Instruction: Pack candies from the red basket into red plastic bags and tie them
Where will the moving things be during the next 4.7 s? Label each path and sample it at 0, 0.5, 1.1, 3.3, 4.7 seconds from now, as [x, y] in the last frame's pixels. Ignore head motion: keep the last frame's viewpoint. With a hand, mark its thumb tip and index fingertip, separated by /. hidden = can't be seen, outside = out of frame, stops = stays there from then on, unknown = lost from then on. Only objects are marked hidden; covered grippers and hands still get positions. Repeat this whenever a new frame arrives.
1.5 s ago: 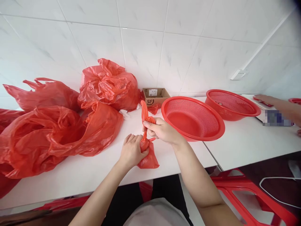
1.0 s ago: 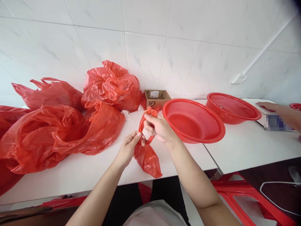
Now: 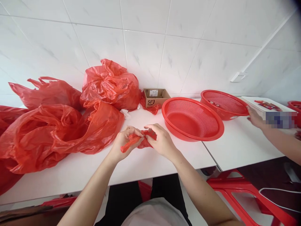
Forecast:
small red plastic bag: [145, 139] [137, 155] [136, 156] hidden hidden
left hand: [142, 139]/[142, 138] [139, 136]/[139, 132] [141, 139]/[142, 138] [27, 122]/[27, 124] [118, 130]/[121, 138]
right hand: [148, 136]/[144, 130] [141, 142]/[142, 145] [155, 133]/[154, 135] [155, 156]/[155, 158] [172, 128]/[170, 128]

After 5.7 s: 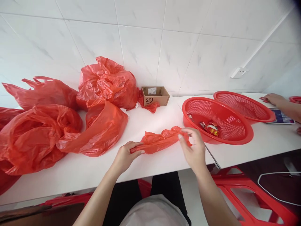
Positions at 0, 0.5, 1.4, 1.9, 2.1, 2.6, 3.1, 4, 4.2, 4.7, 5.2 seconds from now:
small red plastic bag: [160, 141] [155, 146] [160, 139] [157, 146] [159, 144] [159, 156] [162, 171] [155, 159] [156, 167] [151, 153] [149, 153]
red plastic basket: [216, 121] [216, 121] [216, 121] [216, 121] [216, 121] [216, 121] [201, 123] [190, 124] stops
handful of red and yellow candies: [213, 129] [213, 129] [213, 129] [213, 129] [213, 129] [213, 129] [213, 129] [169, 125] [141, 155] [150, 147] [150, 147]
handful of red wrapped candies: hidden hidden hidden hidden hidden hidden hidden hidden [190, 132] [190, 132] [184, 128]
left hand: [143, 150]/[143, 145] [125, 135]/[127, 138] [151, 144]/[141, 127] [142, 151]/[141, 133] [157, 152]/[158, 151] [135, 150]/[142, 142] [137, 153]/[141, 149] [133, 152]/[134, 142] [134, 156]/[139, 143] [126, 150]/[132, 140] [125, 151]/[119, 143]
right hand: [177, 137]/[179, 132] [159, 156]/[155, 151] [159, 144]/[153, 146] [168, 144]/[164, 139] [161, 146]/[160, 141] [178, 144]/[170, 136] [173, 124]/[172, 114] [167, 124]/[165, 119] [143, 152]/[140, 146] [163, 139]/[159, 129] [189, 135]/[184, 127]

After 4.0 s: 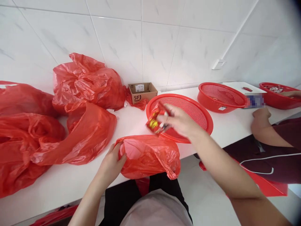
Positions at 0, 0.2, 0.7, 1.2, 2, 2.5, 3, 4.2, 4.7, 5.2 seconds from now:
small red plastic bag: [149, 156] [150, 164] [143, 151] [141, 152] [139, 155] [137, 153] [137, 153] [135, 154] [135, 152] [123, 159]
red plastic basket: [180, 117] [180, 117] [180, 117] [180, 117] [180, 117] [180, 117] [180, 117] [179, 118] [185, 109] [185, 109]
handful of red and yellow candies: [157, 121] [132, 155] [141, 145] [141, 145] [141, 145] [141, 145] [141, 145] [141, 145] [138, 148] hidden
handful of red wrapped candies: hidden [178, 125] [178, 125] [175, 122] [129, 148] [125, 149] [125, 149] [125, 149] [127, 149] hidden
handful of red wrapped candies: hidden [165, 113] [165, 113] [165, 113] [165, 113] [163, 112] [163, 114] [137, 156] [135, 155] hidden
left hand: [125, 153]/[126, 143] [127, 157]/[131, 143] [117, 152]/[122, 142] [116, 154]/[109, 146] [110, 149]/[108, 163] [106, 154]/[104, 164] [105, 153]/[103, 152] [109, 151]/[106, 157] [110, 166]/[107, 160] [23, 104]/[49, 102]
right hand: [155, 121]/[153, 116] [134, 151]/[131, 146] [153, 136]/[148, 127] [179, 128]/[174, 121] [135, 150]/[124, 140] [166, 116]/[163, 105] [164, 116]/[162, 115] [165, 142]/[162, 133] [159, 146]/[159, 132] [177, 97]/[173, 91]

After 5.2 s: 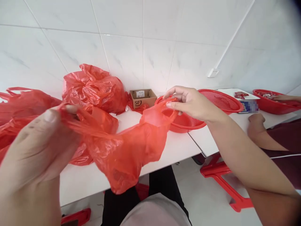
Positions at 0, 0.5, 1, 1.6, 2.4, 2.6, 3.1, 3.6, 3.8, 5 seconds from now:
small red plastic bag: [127, 151] [138, 144] [131, 147] [131, 145] [140, 141] [144, 147] [145, 146] [144, 145] [146, 152] [139, 150]
left hand: [56, 104]/[73, 103] [143, 118]/[138, 123] [134, 113]/[134, 123] [129, 123]/[138, 116] [138, 144]/[143, 139] [143, 145]/[148, 141] [134, 140]/[138, 147] [129, 138]/[136, 143] [148, 137]/[150, 136] [133, 132]/[136, 138]
right hand: [172, 101]/[169, 96] [128, 110]/[117, 103] [139, 123]/[135, 116] [136, 121]/[131, 125] [146, 129]/[144, 130] [149, 135]/[148, 137] [153, 129]/[156, 133] [147, 125]/[151, 128] [137, 133]/[139, 135] [140, 140]/[138, 130]

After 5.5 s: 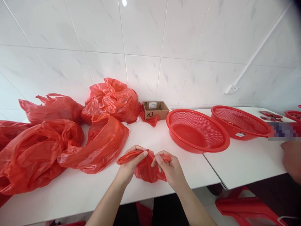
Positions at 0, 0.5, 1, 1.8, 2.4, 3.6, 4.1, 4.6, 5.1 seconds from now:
small red plastic bag: [149, 167] [151, 168] [149, 169] [141, 175] [142, 173] hidden hidden hidden hidden
left hand: [147, 153]/[147, 154] [150, 157]/[146, 159] [148, 161]/[143, 162] [142, 156]/[144, 151] [143, 158]/[146, 157] unknown
right hand: [157, 154]/[155, 163] [160, 152]/[160, 153] [157, 156]/[155, 154] [147, 157]/[148, 156] [151, 159]/[151, 161] [154, 161]/[154, 161] [150, 173]/[150, 174] [149, 173]/[149, 174] [140, 171]/[138, 165]

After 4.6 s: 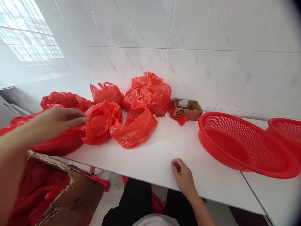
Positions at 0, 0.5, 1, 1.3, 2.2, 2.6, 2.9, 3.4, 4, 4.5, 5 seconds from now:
small red plastic bag: hidden hidden [127, 115] [140, 118] [178, 148] [193, 155] [191, 160] [200, 161] [174, 171] [175, 166] [175, 161]
red plastic basket: [287, 135] [287, 135] [287, 135] [287, 135] [287, 135] [287, 135] [287, 135] [287, 135] [270, 143] [234, 143] [228, 144]
large open red bag of bags: [135, 127] [135, 127] [129, 130] [132, 140] [123, 134] stops
right hand: [172, 165]/[171, 166] [164, 160]/[163, 154] [139, 144]/[142, 130] [146, 133]/[151, 120] [211, 144]/[206, 142] [223, 149]/[224, 150] [214, 154]/[214, 156] [200, 161]/[196, 160] [235, 149]/[236, 143] [206, 137]/[205, 127] [211, 142]/[211, 136]

